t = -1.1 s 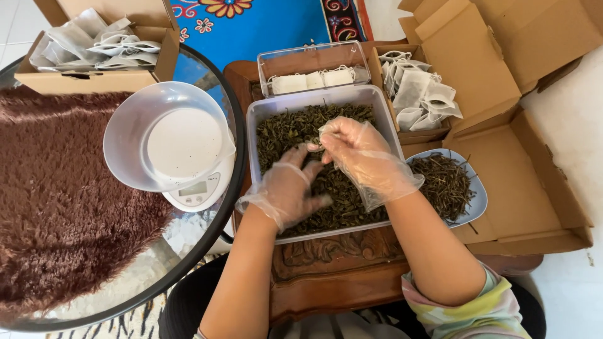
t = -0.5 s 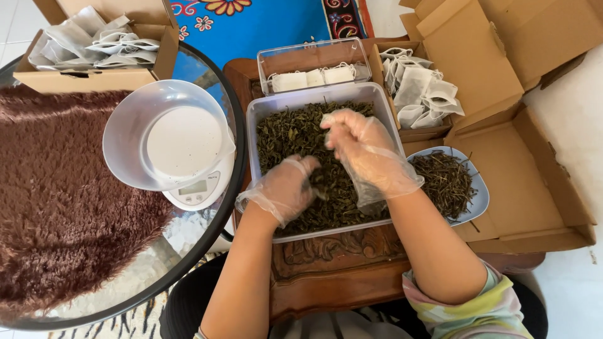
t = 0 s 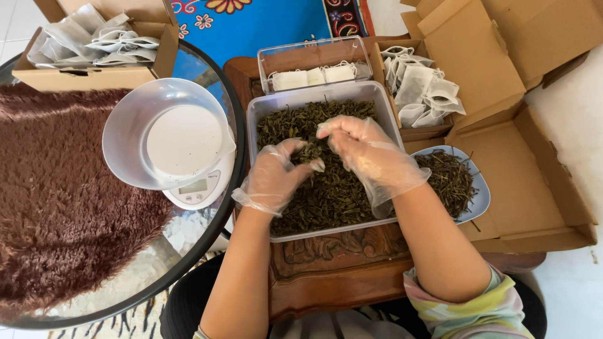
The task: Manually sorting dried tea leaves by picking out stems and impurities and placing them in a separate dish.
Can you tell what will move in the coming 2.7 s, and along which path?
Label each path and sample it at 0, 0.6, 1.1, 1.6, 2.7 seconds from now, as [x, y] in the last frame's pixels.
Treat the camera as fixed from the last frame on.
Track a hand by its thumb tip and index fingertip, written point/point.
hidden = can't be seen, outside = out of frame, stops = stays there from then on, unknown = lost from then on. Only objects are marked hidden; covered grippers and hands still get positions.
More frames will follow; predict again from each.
left hand: [317, 162]/[306, 150] [302, 142]/[303, 151] [300, 137]/[312, 138] [313, 222]/[302, 179] [317, 168]/[313, 150]
right hand: [336, 134]/[319, 135] [333, 142]/[320, 149] [314, 163]/[305, 153] [334, 141]/[322, 125] [326, 152]/[317, 153]

